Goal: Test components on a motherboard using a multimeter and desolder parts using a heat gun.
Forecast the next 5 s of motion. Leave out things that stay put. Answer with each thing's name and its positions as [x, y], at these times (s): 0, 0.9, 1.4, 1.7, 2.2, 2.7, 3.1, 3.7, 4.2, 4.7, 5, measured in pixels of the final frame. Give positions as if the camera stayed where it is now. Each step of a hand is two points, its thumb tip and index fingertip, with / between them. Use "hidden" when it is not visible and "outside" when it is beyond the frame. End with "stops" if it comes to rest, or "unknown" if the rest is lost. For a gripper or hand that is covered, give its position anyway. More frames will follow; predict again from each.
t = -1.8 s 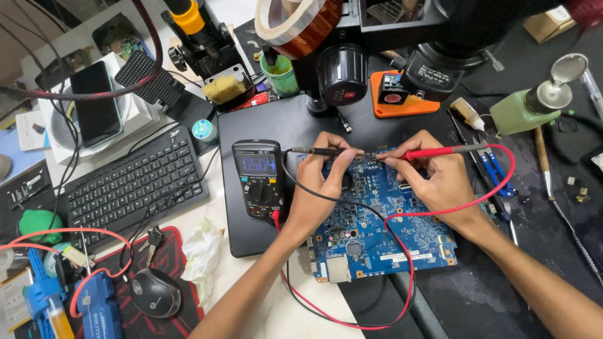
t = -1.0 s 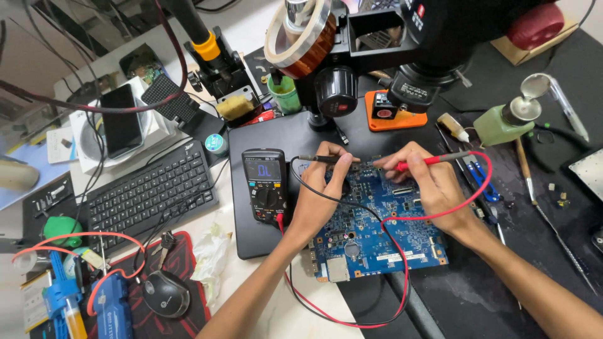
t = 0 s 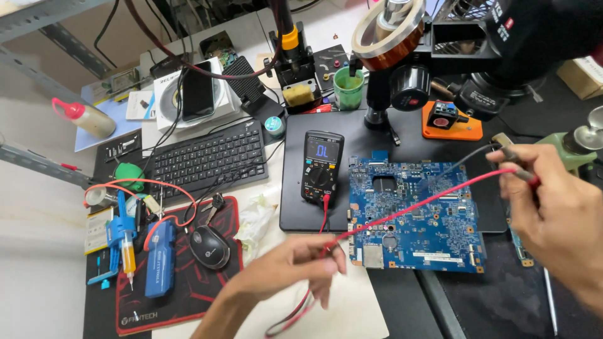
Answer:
black digital multimeter: [320, 167] [328, 168] [258, 202] [244, 213] [251, 213] stops
red multimeter probe: [528, 176] [363, 183] [335, 198] [322, 205] [318, 213] [313, 213] stops
black multimeter probe: [511, 155] [353, 194] [324, 209] [313, 210] [310, 211] [307, 213] stops
left hand: [331, 265]/[341, 271] [314, 126]/[326, 141] [245, 163]/[258, 171] [230, 178]/[240, 184] [240, 182]/[233, 172] [334, 215]/[324, 188] [371, 198]/[369, 184] [389, 200]/[377, 191] [354, 114]/[334, 97] [353, 102]/[327, 83] [347, 98]/[327, 83]
right hand: [504, 169]/[503, 152] [352, 183]/[345, 163] [318, 201]/[310, 186] [306, 215]/[316, 185] [307, 240]/[317, 188] [450, 242]/[453, 200] [478, 249]/[481, 217] [515, 201]/[510, 184] [430, 199]/[425, 176] [455, 207]/[453, 189] [516, 191]/[511, 171]

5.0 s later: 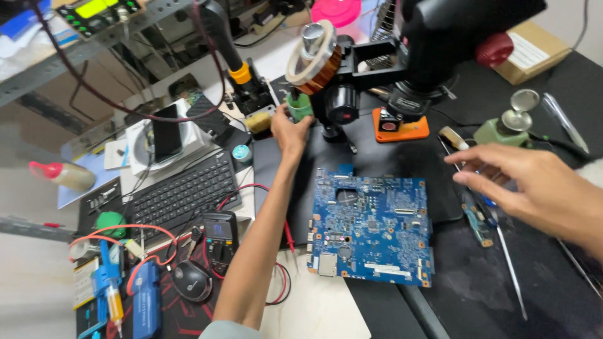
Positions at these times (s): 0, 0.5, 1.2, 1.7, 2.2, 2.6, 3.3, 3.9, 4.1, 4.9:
green flux jar: [300, 107] [304, 123] [389, 188] [369, 199] [350, 185] [357, 187] [362, 190] [363, 194] [363, 195] [343, 178]
metal tweezers: [568, 246] [568, 246] [579, 253] [502, 188] [470, 155] [439, 196] [418, 192] [410, 190] [410, 190] [438, 165]
left hand: [310, 116]/[289, 106] [316, 136]/[293, 125] [396, 210]/[374, 173] [370, 225]/[356, 186] [346, 207]/[337, 164] [351, 210]/[345, 167] [354, 216]/[353, 172] [352, 219]/[358, 176] [351, 219]/[358, 176] [340, 204]/[332, 166]
right hand: [457, 182]/[453, 164] [517, 180]/[515, 177] [549, 228]/[562, 208] [497, 185]/[508, 180] [492, 152]/[482, 136] [431, 203]/[440, 184] [417, 202]/[417, 189] [410, 199]/[406, 183] [410, 200]/[406, 184] [448, 171]/[454, 168]

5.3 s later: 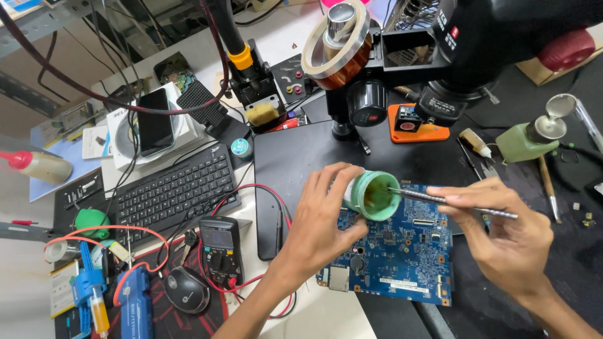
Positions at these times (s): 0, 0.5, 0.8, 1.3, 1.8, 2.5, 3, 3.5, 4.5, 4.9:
green flux jar: [371, 194] [375, 201] [375, 203] [374, 197] [348, 168] [303, 151] stops
metal tweezers: [452, 202] [440, 209] [436, 212] [460, 190] [470, 173] [427, 218] [426, 217] [421, 212] [414, 206] [417, 207]
left hand: [360, 222]/[360, 174] [362, 226]/[368, 178] [363, 230]/[369, 181] [360, 226]/[362, 174] [351, 198]/[337, 157] [316, 166]/[287, 146] [317, 168]/[288, 148] [330, 178]/[260, 129] [329, 180]/[265, 131] [330, 180]/[266, 131]
right hand: [451, 210]/[455, 194] [433, 213]/[434, 200] [428, 217]/[428, 201] [460, 196]/[466, 186] [474, 180]/[481, 175] [429, 237]/[426, 223] [431, 235]/[424, 221] [433, 237]/[421, 220] [434, 240]/[420, 225] [439, 240]/[423, 224]

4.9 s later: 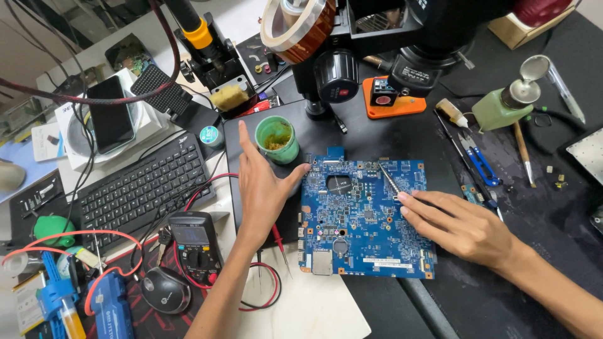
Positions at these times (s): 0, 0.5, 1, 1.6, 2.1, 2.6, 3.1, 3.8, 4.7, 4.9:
metal tweezers: [398, 191] [415, 198] [421, 157] [416, 169] [449, 156] [438, 167] [428, 163] [441, 179] stops
black USB cable: [341, 124] [341, 124] [341, 124] [341, 124] [341, 124] [341, 124] [341, 124] [340, 130] [453, 120] [476, 112]
left hand: [309, 169]/[236, 121] [308, 168]/[236, 122] [312, 172]/[236, 125] [312, 171]/[236, 128] [310, 168]/[241, 127] [311, 171]/[239, 125] [297, 161]/[198, 112] [335, 194]/[298, 150] [358, 204]/[332, 164] [363, 205]/[339, 167]
right hand: [421, 222]/[405, 207] [427, 217]/[417, 202] [428, 169]/[432, 161] [433, 178]/[429, 171] [455, 173]/[462, 159] [445, 184]/[451, 171] [433, 177]/[442, 162] [342, 133]/[355, 130] [452, 123]/[465, 113] [492, 120]/[499, 111]

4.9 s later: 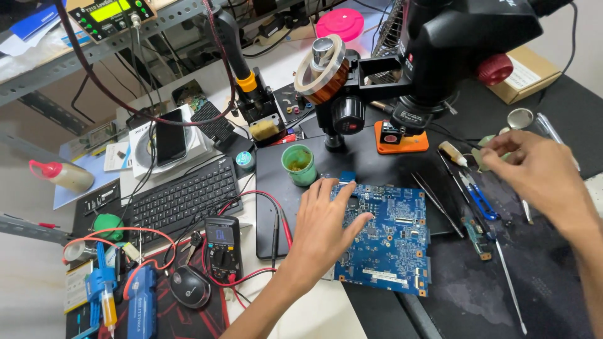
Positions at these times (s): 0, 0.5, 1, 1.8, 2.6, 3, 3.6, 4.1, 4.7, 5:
black USB cable: [474, 148] hidden hidden [438, 128] [429, 167] [430, 165] [416, 172] stops
left hand: [370, 217]/[351, 184] [376, 215]/[357, 182] [387, 207]/[370, 176] [397, 163]/[379, 131] [403, 137]/[394, 126] [394, 157]/[393, 124] [411, 147]/[388, 120] [406, 146]/[386, 125] stops

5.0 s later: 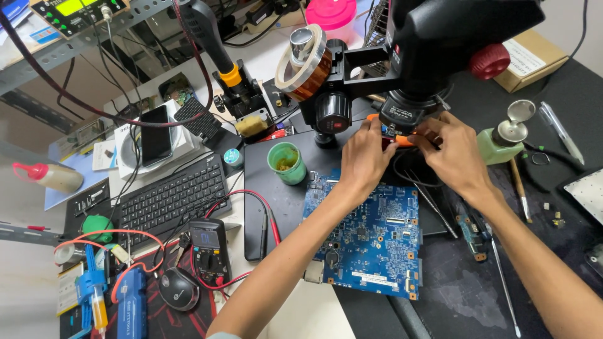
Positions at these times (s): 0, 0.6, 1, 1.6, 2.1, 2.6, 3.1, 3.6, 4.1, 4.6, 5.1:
black USB cable: [405, 173] [415, 198] [423, 217] [432, 223] stops
small black and red electronic module: [388, 136] [396, 144] [380, 156] [381, 160] [378, 164] [378, 165] stops
left hand: [396, 145]/[377, 123] [394, 159]/[379, 128] [380, 174]/[371, 141] [379, 177]/[367, 142] [355, 155]/[360, 150] [357, 155]/[351, 163] [358, 153]/[352, 165] [362, 155]/[351, 168] [361, 164]/[355, 165] stops
right hand: [417, 139]/[415, 130] [402, 155]/[411, 136] [385, 168]/[387, 138] [387, 170]/[387, 142] [390, 173]/[392, 145] [391, 175]/[390, 144] [391, 177]/[389, 147] stops

